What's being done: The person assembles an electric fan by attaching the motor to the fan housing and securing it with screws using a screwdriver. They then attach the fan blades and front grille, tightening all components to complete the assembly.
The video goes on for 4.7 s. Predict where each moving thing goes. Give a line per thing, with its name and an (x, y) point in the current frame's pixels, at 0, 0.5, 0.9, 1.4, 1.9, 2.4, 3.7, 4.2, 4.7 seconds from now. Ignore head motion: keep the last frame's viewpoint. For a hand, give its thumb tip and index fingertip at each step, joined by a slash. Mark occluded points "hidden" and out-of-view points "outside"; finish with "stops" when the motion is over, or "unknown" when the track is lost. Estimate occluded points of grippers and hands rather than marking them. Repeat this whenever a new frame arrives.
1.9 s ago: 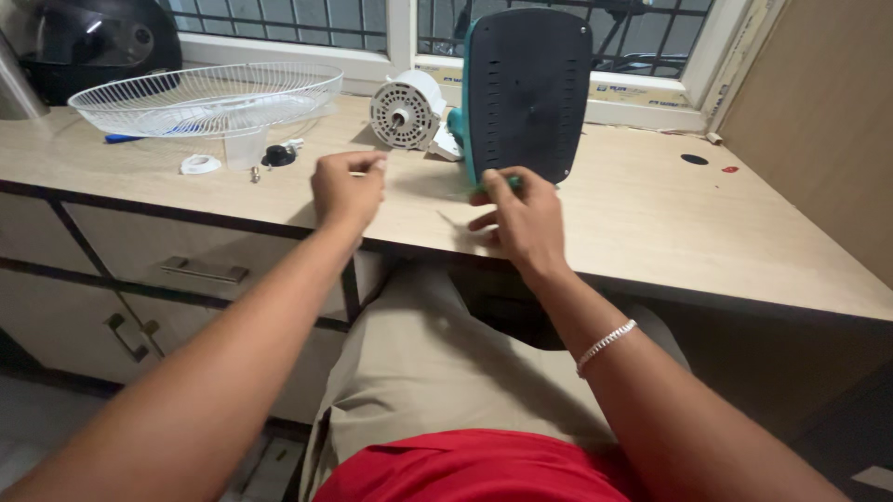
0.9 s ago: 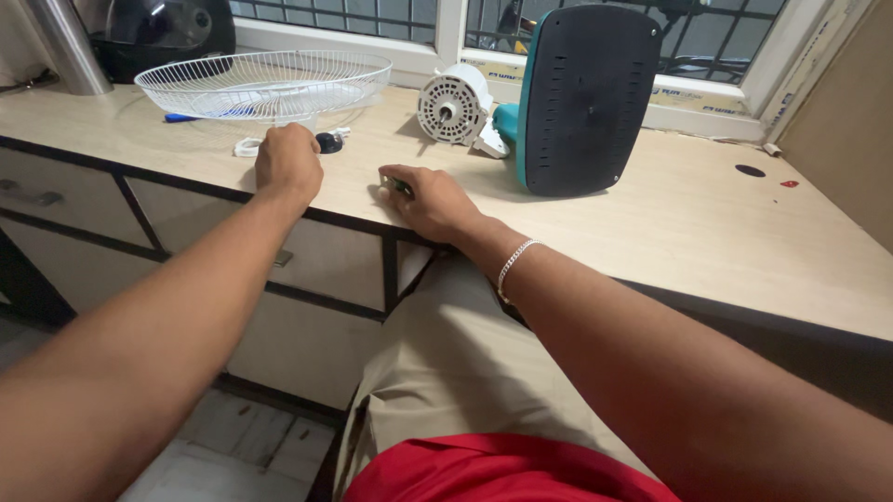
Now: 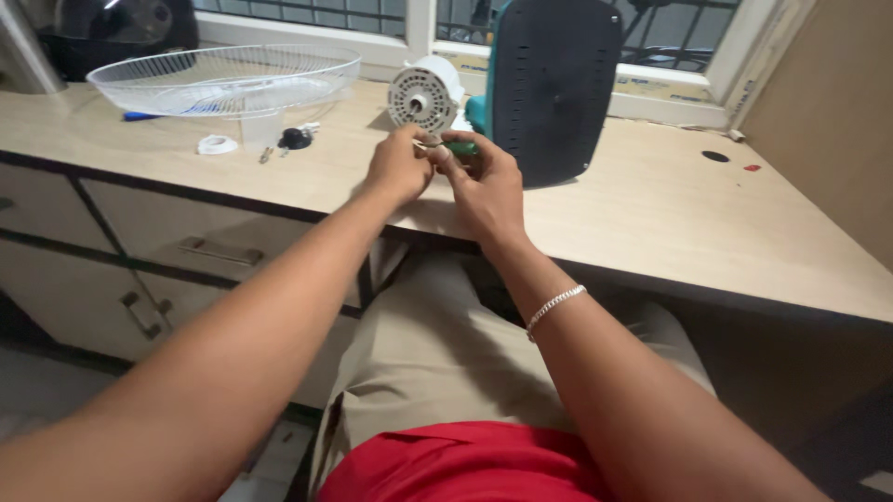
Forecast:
black and teal fan base: (553, 92) (565, 95) (544, 101) (544, 99) (554, 98) (554, 108) (548, 114) stops
green screwdriver: (458, 146) (600, 160) (594, 169) (609, 178) (586, 172) (568, 170) (555, 166) (532, 176) (531, 176)
left hand: (436, 159)/(428, 142) (507, 154)/(489, 156) (509, 183)/(492, 164) (473, 122)/(469, 134) (490, 148)/(456, 106) (495, 167)/(467, 124) (485, 170)/(449, 108) (479, 168)/(461, 123) (478, 167)/(464, 127)
right hand: (438, 156)/(444, 141) (605, 140)/(588, 160) (592, 155)/(581, 170) (602, 159)/(601, 164) (576, 156)/(571, 164) (555, 159)/(549, 176) (537, 151)/(539, 164) (511, 173)/(516, 170) (514, 169)/(516, 174)

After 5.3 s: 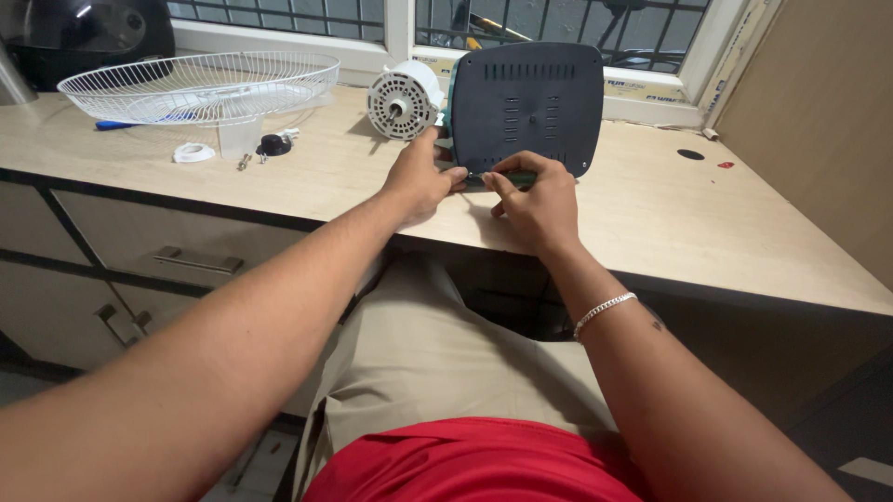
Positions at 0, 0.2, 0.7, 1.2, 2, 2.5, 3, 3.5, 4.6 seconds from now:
right hand: (485, 175)/(493, 176) (482, 181)/(491, 178) (488, 186)/(486, 174) (482, 169)/(492, 175) (490, 189)/(483, 179) (476, 165)/(499, 185) (477, 176)/(502, 187) (479, 184)/(497, 184) (480, 177)/(505, 191)

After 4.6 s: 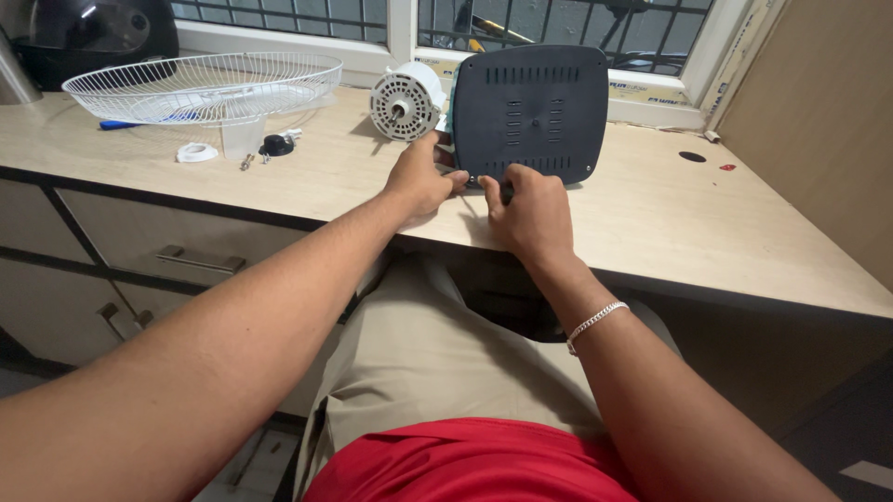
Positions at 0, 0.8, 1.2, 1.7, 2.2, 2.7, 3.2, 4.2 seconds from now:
green screwdriver: (501, 187) (515, 178) (546, 160) (536, 170) (520, 172) (511, 181) stops
left hand: (462, 177)/(453, 146) (457, 147)/(455, 132) (450, 136)/(437, 104) (476, 178)/(472, 157) (477, 180)/(469, 158) (473, 178)/(466, 157) stops
right hand: (483, 178)/(507, 193) (485, 168)/(502, 172) (536, 152)/(538, 157) (544, 146)/(534, 170) (509, 161)/(514, 167) (502, 182)/(509, 169) (491, 187)/(499, 165) (505, 182)/(524, 151)

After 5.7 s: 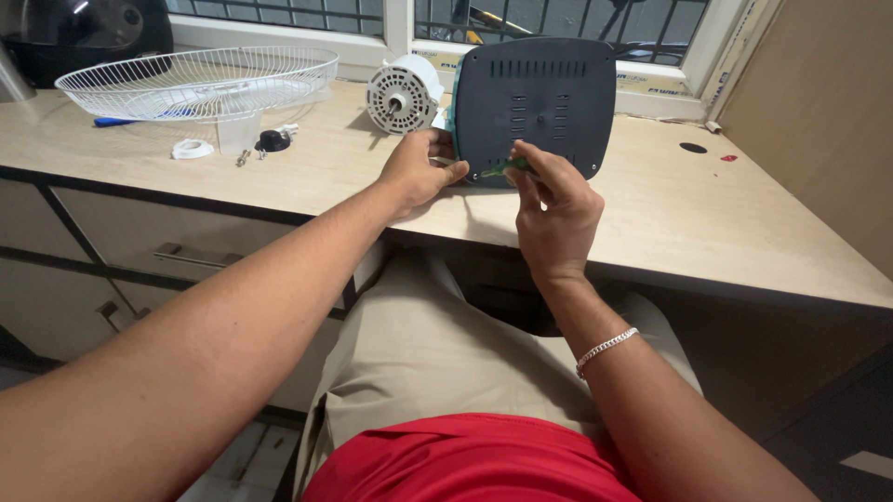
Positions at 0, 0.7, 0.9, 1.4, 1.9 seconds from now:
right hand: (508, 168)/(517, 139) (527, 167)/(520, 140) (515, 163)/(515, 137) (498, 170)/(515, 144) (486, 178)/(500, 145)

